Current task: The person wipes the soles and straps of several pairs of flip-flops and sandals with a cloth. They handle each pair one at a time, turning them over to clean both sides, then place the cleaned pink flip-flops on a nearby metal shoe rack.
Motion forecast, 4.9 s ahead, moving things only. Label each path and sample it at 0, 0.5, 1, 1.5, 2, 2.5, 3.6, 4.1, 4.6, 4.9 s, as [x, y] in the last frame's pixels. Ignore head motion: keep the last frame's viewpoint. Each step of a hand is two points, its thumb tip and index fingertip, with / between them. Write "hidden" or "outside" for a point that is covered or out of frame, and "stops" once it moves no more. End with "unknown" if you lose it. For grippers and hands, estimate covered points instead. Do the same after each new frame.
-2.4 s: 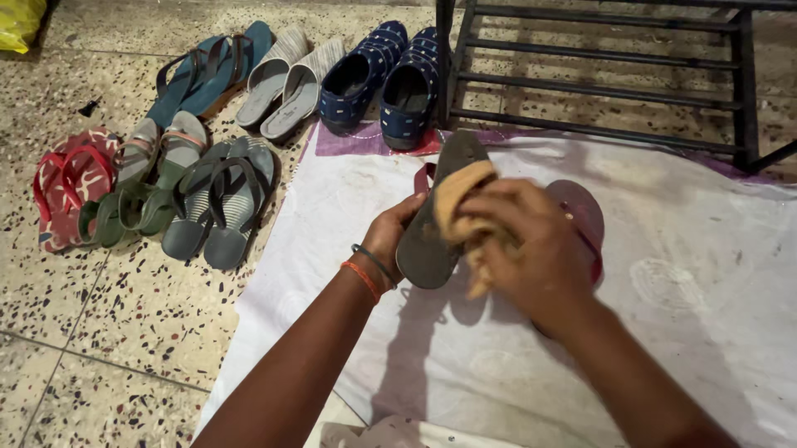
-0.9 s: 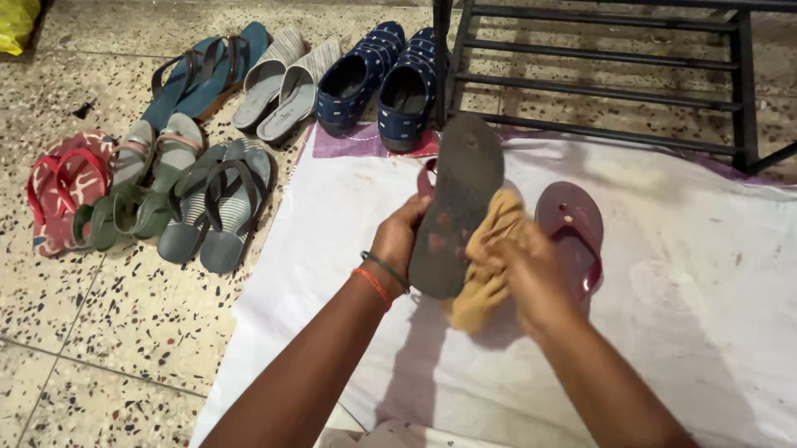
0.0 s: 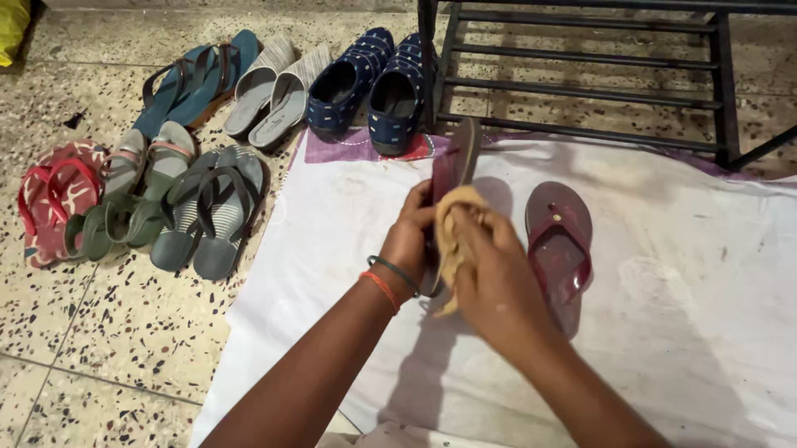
maroon flip-flop: [451, 184] [420, 185] [432, 214] [452, 237] [427, 210] [444, 234] [453, 238] [437, 210] [449, 239] [421, 199]
tan cleaning cloth: [453, 239] [437, 279] [477, 198] [527, 217] [477, 301] [494, 198] [539, 246] [491, 316] [478, 198] [460, 281]
left hand: [440, 210]/[443, 179] [407, 183]/[413, 172] [421, 205]/[435, 194] [424, 226]/[447, 222] [400, 202]/[422, 194] [436, 223]/[450, 212] [422, 226]/[448, 225] [407, 203]/[429, 196] [430, 213]/[453, 207] [413, 197]/[416, 191]
right hand: [469, 262]/[457, 206] [444, 319]/[423, 294] [498, 237]/[478, 202] [545, 190]/[528, 163] [479, 258]/[460, 244] [507, 201]/[509, 156] [559, 217]/[535, 192] [495, 277]/[488, 275] [479, 224]/[475, 190] [472, 264]/[453, 247]

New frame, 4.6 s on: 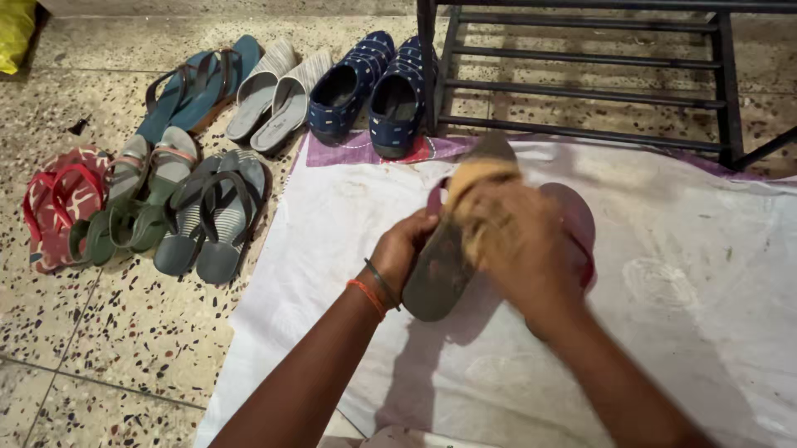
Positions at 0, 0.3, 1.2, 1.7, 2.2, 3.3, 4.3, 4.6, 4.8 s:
maroon flip-flop: [451, 243] [422, 203] [426, 245] [432, 258] [438, 253] [450, 250] [466, 239] [458, 250] [455, 253]
tan cleaning cloth: [479, 202] [462, 285] [520, 269] [438, 207] [464, 272] [480, 203] [466, 195] [490, 221] [483, 260]
left hand: [432, 216]/[455, 210] [415, 201]/[418, 195] [441, 271]/[410, 231] [424, 247]/[415, 208] [435, 226]/[426, 217] [466, 299]/[425, 209] [470, 297]/[460, 239] [470, 298]/[446, 226] [464, 299]/[440, 223]
right hand: [481, 228]/[476, 194] [474, 268]/[455, 251] [515, 242]/[512, 235] [454, 211]/[440, 182] [467, 275]/[462, 243] [481, 229]/[476, 206] [477, 211]/[464, 191] [492, 225]/[491, 226] [480, 250]/[477, 243]

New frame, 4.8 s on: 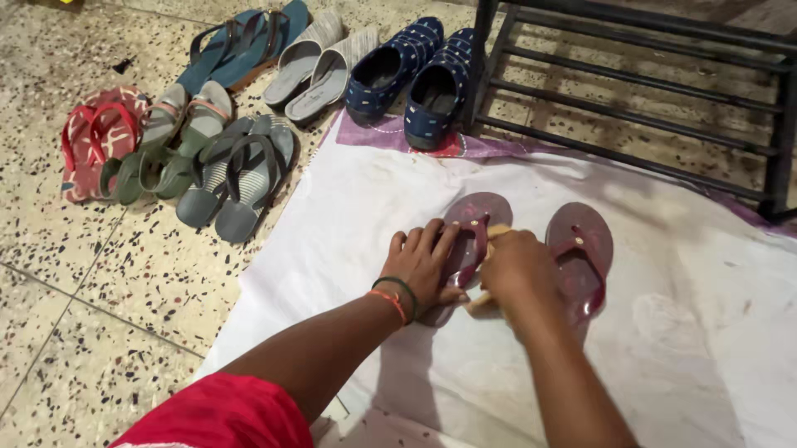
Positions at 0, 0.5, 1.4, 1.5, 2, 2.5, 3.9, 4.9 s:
maroon flip-flop: [463, 255] [481, 221] [494, 237] [495, 234] [495, 235] [484, 249] [466, 257] [466, 257]
tan cleaning cloth: [491, 268] [467, 283] [445, 293] [446, 291] [440, 301] [451, 308] [640, 271] [549, 215]
left hand: [465, 303]/[454, 223] [453, 241]/[459, 225] [487, 227]/[489, 210] [489, 228]/[489, 205] [488, 229]/[490, 203] [484, 236]/[490, 202] [609, 315]/[557, 235] [600, 304]/[568, 247]
right hand: [489, 256]/[489, 249] [469, 275]/[481, 250] [426, 292]/[463, 230] [426, 307]/[463, 238] [429, 304]/[456, 228] [439, 354]/[435, 312] [635, 248]/[615, 220] [572, 239]/[552, 226]

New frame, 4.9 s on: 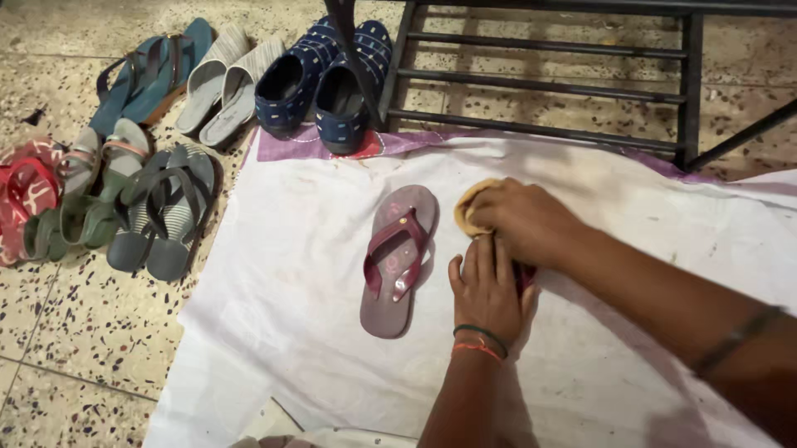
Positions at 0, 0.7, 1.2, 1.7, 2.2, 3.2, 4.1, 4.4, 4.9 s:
maroon flip-flop: [517, 268] [516, 261] [511, 248] [520, 234] [518, 239] [508, 260] [505, 258] [502, 260] [512, 263]
tan cleaning cloth: [473, 209] [584, 306] [501, 277] [527, 279] [504, 344] [581, 322] [522, 210] [531, 278] [752, 307]
left hand: [537, 289]/[498, 238] [536, 292]/[484, 235] [484, 207]/[487, 225] [501, 217]/[499, 210] [502, 220]/[496, 208] [497, 263]/[474, 226] [533, 297]/[468, 246] [528, 292]/[464, 242] [527, 291]/[469, 242]
right hand: [498, 231]/[479, 220] [564, 302]/[560, 278] [494, 341]/[490, 329] [498, 289]/[493, 245] [496, 278]/[494, 242] [601, 358]/[570, 323] [530, 260]/[514, 183] [530, 318]/[518, 267] [680, 244]/[648, 236]

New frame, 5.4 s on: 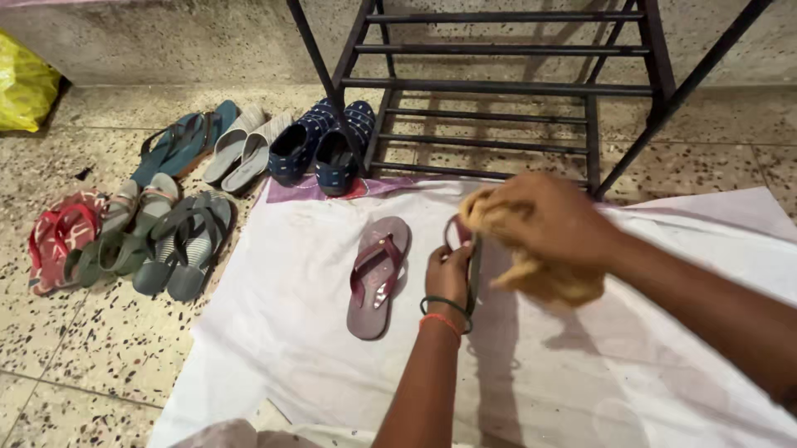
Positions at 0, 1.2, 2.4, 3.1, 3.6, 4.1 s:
maroon flip-flop: [471, 264] [502, 257] [468, 238] [462, 237] [469, 241] [499, 256]
tan cleaning cloth: [538, 259] [565, 223] [595, 343] [478, 280] [514, 284] [533, 225]
left hand: [466, 240]/[458, 241] [471, 266]/[496, 254] [450, 240]/[466, 240] [454, 233]/[466, 234] [451, 237]/[460, 237] [477, 251]/[499, 246]
right hand: [495, 222]/[485, 211] [533, 157]/[528, 155] [523, 288]/[515, 290] [500, 313]/[479, 304] [524, 303]/[515, 301] [538, 200]/[518, 177]

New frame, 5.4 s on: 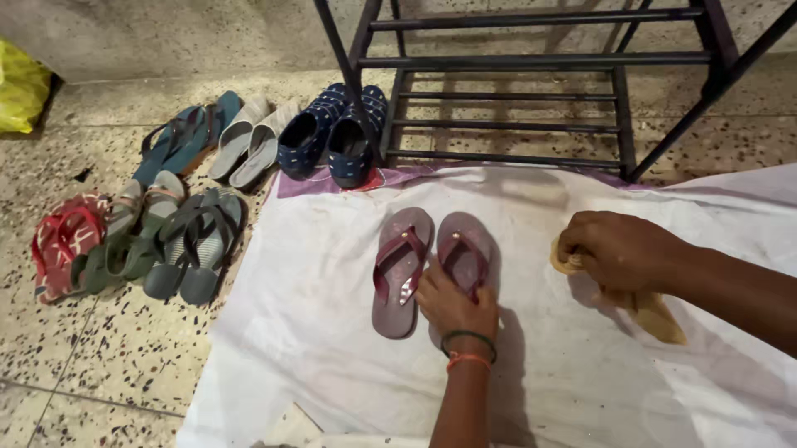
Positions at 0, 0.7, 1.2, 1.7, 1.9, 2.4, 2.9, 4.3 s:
maroon flip-flop: [400, 271] [400, 271] [400, 271] [403, 266] [405, 264] [438, 254] [447, 261] [458, 271]
maroon flip-flop: [463, 271] [456, 294] [460, 280] [462, 278] [459, 275] [497, 264] [504, 268] [517, 284]
tan cleaning cloth: [623, 296] [617, 281] [626, 285] [611, 287] [609, 286] [615, 287] [617, 316] [617, 297]
left hand: [481, 288]/[432, 256] [505, 267]/[459, 233] [466, 278]/[421, 257] [439, 276]/[416, 254] [433, 268]/[421, 259] [473, 256]/[460, 256] [470, 274]/[465, 260] [448, 273]/[443, 261]
right hand: [587, 259]/[567, 257] [572, 244]/[557, 237] [581, 250]/[569, 249] [572, 263]/[546, 252] [576, 263]/[546, 251] [572, 256]/[560, 253] [569, 278]/[568, 269] [485, 269]/[496, 270]

